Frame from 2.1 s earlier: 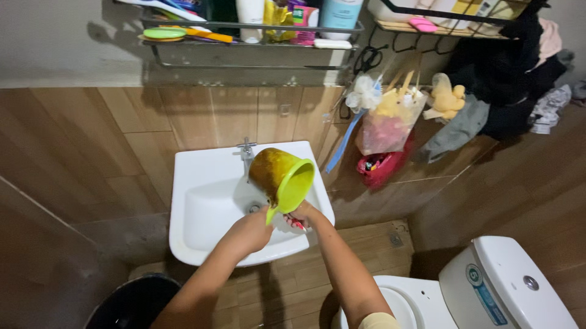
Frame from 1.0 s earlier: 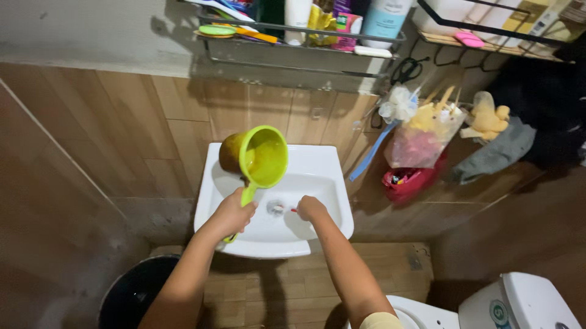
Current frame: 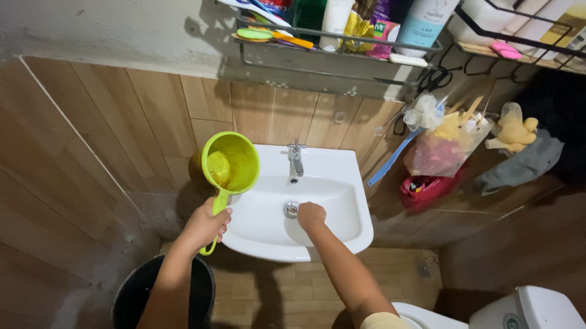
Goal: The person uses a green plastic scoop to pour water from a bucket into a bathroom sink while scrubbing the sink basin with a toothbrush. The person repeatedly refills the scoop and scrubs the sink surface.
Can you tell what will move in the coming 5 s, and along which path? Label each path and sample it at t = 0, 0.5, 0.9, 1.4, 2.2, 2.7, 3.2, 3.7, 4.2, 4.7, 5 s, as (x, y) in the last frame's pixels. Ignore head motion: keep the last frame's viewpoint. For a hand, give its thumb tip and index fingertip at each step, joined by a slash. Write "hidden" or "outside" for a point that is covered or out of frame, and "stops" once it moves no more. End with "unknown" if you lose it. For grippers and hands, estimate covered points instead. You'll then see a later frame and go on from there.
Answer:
green plastic scoop: (228, 171) (202, 171) (186, 173) (183, 172) (183, 169) (208, 168) (208, 171) (207, 174) (207, 174) (210, 175) (212, 175)
red and white toothbrush: (296, 212) (277, 186) (274, 172) (279, 158) (269, 171) (280, 182) (320, 176) (314, 161) (318, 162) (324, 168) (310, 169)
left hand: (231, 211)/(230, 206) (208, 210)/(209, 202) (192, 211)/(193, 202) (185, 210)/(188, 202) (187, 203)/(188, 198) (209, 203)/(209, 197) (210, 207)/(211, 200) (210, 209)/(210, 204) (210, 211)/(210, 205) (214, 211)/(214, 207) (214, 213)/(215, 206)
right hand: (306, 213)/(305, 215) (284, 190)/(280, 177) (275, 184)/(275, 169) (278, 166)/(281, 160) (271, 187)/(270, 172) (285, 197)/(282, 182) (322, 180)/(321, 175) (321, 166)/(314, 160) (325, 163)/(319, 161) (330, 171)/(327, 166) (313, 175)/(311, 175)

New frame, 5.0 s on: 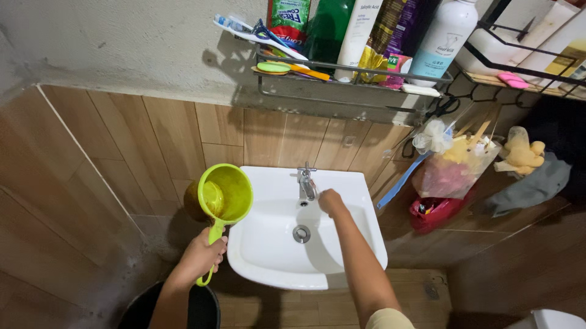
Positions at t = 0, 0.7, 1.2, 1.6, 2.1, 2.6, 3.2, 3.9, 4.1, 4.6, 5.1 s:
green plastic scoop: (223, 201) (235, 198) (238, 198) (239, 199) (241, 199) (238, 199) (226, 199) (235, 198) (234, 199) (236, 198) (230, 199)
red and white toothbrush: (318, 192) (317, 189) (318, 189) (318, 189) (313, 190) (311, 183) (311, 180) (310, 181) (321, 182) (329, 184) (322, 185)
left hand: (226, 240)/(226, 233) (236, 236)/(236, 229) (238, 237)/(239, 229) (240, 238)/(239, 232) (242, 238)/(241, 231) (240, 238)/(239, 231) (230, 236)/(229, 231) (237, 236)/(237, 228) (235, 236)/(235, 229) (237, 237)/(237, 231) (232, 238)/(232, 231)
right hand: (321, 198)/(318, 197) (322, 195)/(321, 200) (321, 195)/(320, 198) (320, 195)/(321, 198) (319, 193)/(317, 193) (316, 184)/(323, 184) (320, 169)/(321, 170) (319, 172)/(319, 173) (322, 182)/(330, 176) (329, 188)/(343, 185) (321, 185)/(331, 187)

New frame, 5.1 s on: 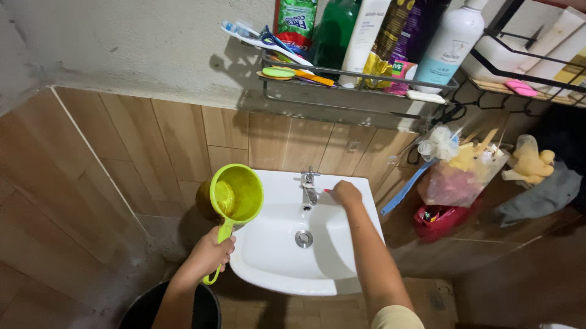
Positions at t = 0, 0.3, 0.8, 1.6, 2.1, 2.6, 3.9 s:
green plastic scoop: (234, 201) (238, 200) (238, 201) (248, 203) (253, 204) (256, 204) (251, 200)
left hand: (234, 239)/(235, 233) (238, 239)/(238, 233) (239, 239)/(238, 235) (246, 242)/(244, 239) (250, 243)/(250, 236) (254, 242)/(253, 235) (249, 238)/(249, 230)
right hand: (325, 191)/(336, 193) (330, 186)/(335, 189) (331, 190)/(335, 193) (320, 193)/(319, 205) (317, 193)/(322, 207) (318, 189)/(322, 205) (324, 199)/(327, 203)

